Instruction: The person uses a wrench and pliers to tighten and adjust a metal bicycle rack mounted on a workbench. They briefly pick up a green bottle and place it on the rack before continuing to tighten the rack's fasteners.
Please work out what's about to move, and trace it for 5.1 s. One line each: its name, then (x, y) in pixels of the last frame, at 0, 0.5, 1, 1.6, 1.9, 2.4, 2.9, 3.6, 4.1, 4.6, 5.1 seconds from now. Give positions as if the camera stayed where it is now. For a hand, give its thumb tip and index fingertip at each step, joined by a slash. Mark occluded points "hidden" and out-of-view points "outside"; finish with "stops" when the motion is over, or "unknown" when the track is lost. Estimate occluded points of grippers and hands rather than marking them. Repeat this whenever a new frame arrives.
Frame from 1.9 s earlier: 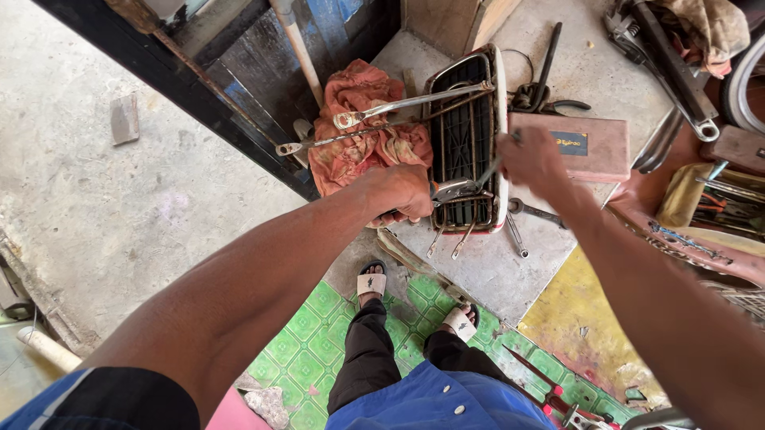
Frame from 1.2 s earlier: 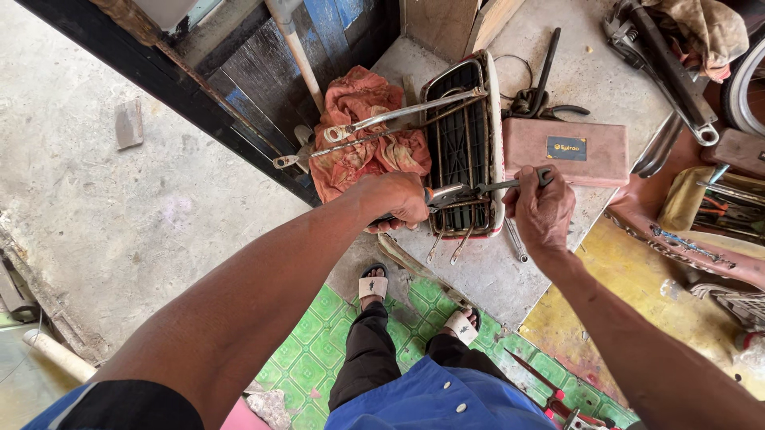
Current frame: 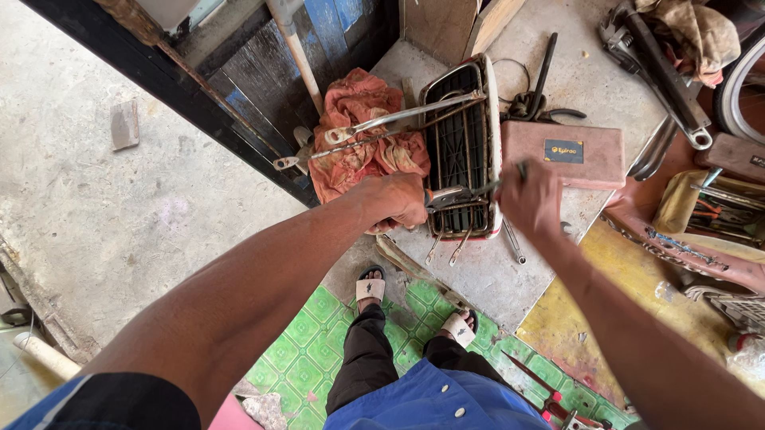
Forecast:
dark steel wrench: (496, 185) (504, 156) (504, 192) (479, 162) (507, 154) (504, 186) (482, 163) (508, 183) (509, 189) stops
right hand: (507, 159)/(505, 176) (516, 134)/(512, 152) (520, 177)/(511, 195) (479, 141)/(490, 159) (515, 133)/(510, 150) (520, 169)/(512, 188) (485, 142)/(490, 155) (524, 162)/(515, 183) (526, 173)/(514, 192) stops

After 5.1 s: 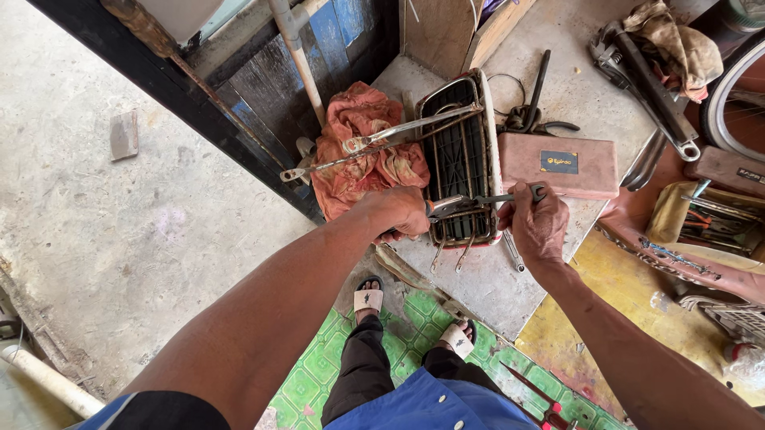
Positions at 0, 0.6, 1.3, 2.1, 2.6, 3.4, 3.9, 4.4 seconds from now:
dark steel wrench: (506, 198) (476, 175) (505, 201) (504, 179) (496, 192) (507, 195) (485, 177) (508, 193)
right hand: (519, 182)/(511, 200) (476, 152)/(486, 170) (522, 186)/(511, 203) (519, 153)/(512, 173) (506, 170)/(500, 187) (522, 175)/(510, 194) (487, 155)/(493, 171) (523, 173)/(514, 192)

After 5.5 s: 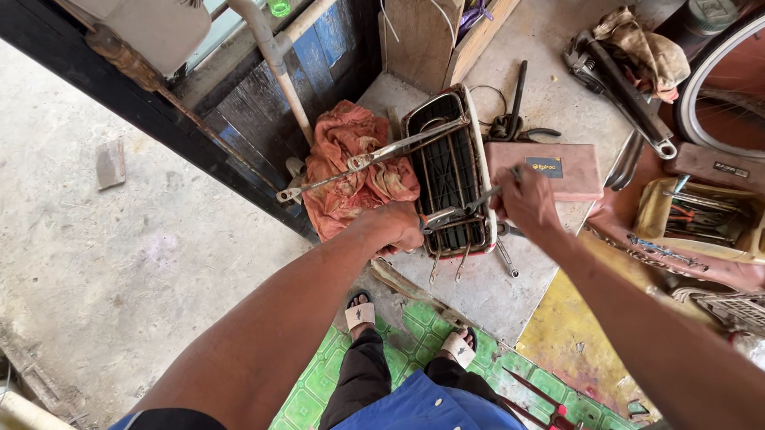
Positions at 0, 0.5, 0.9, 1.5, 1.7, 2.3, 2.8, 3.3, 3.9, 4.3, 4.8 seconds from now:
dark steel wrench: (493, 192) (499, 208) (467, 187) (495, 200) (489, 200) (489, 185) (496, 207) (465, 184) (499, 203) (490, 203) (482, 175)
right hand: (504, 168)/(499, 187) (511, 192)/(502, 208) (467, 163)/(481, 181) (504, 182)/(499, 200) (490, 180)/(490, 198) (499, 158)/(498, 177) (510, 190)/(502, 206) (462, 158)/(471, 173) (513, 185)/(504, 200) (500, 182)/(495, 201) (480, 152)/(484, 169)

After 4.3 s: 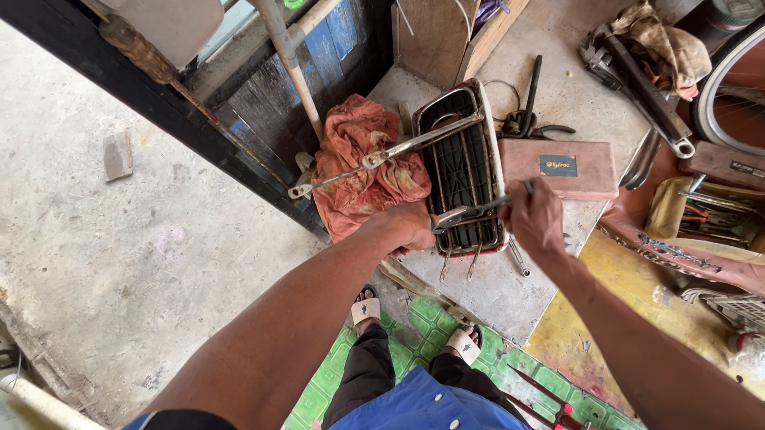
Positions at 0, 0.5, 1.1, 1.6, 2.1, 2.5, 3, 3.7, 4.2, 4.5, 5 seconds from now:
dark steel wrench: (502, 199) (494, 172) (488, 186) (504, 192) (506, 202) (504, 203) (503, 202) (504, 195) (485, 174) (510, 193) (510, 201)
right hand: (513, 178)/(507, 198) (493, 148)/(496, 166) (488, 165)/(489, 181) (513, 169)/(509, 189) (516, 185)/(509, 201) (516, 186)/(508, 200) (514, 185)/(508, 203) (513, 178)/(508, 195) (484, 152)/(486, 168) (524, 172)/(515, 192) (523, 183)/(513, 199)

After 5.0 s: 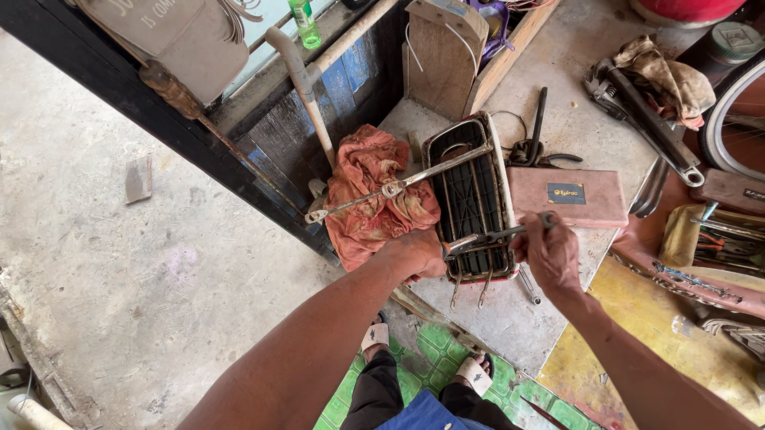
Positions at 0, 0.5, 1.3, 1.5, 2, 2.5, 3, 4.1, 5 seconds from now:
dark steel wrench: (519, 229) (483, 210) (524, 230) (524, 227) (521, 232) (514, 225) (499, 198) (515, 226) (518, 231)
right hand: (531, 212)/(522, 227) (475, 186)/(487, 201) (539, 215)/(530, 229) (538, 213)/(528, 227) (533, 217)/(524, 234) (520, 201)/(518, 221) (499, 176)/(503, 193) (522, 211)/(520, 227) (533, 215)/(524, 234)

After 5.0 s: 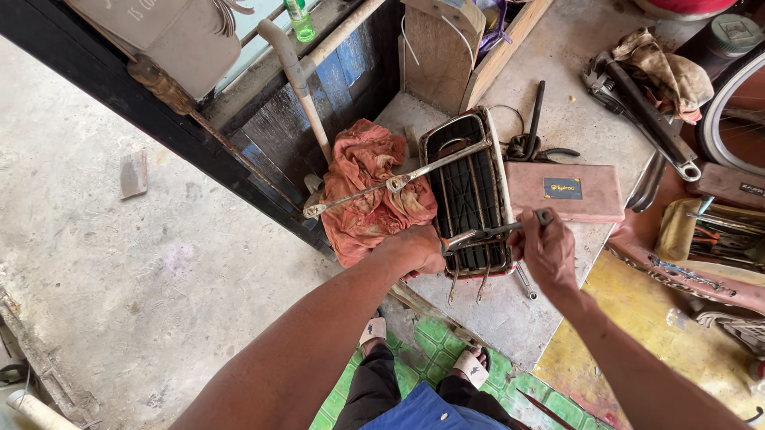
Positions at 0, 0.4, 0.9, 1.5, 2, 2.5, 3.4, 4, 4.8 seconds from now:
dark steel wrench: (514, 226) (480, 208) (515, 219) (517, 230) (488, 196) (516, 227) (501, 201) (500, 213) (519, 222)
right hand: (529, 209)/(520, 228) (473, 183)/(489, 195) (524, 200)/(518, 219) (528, 217)/(519, 229) (486, 173)/(488, 191) (529, 212)/(519, 227) (502, 178)/(505, 199) (500, 192)/(503, 209) (532, 205)/(524, 220)

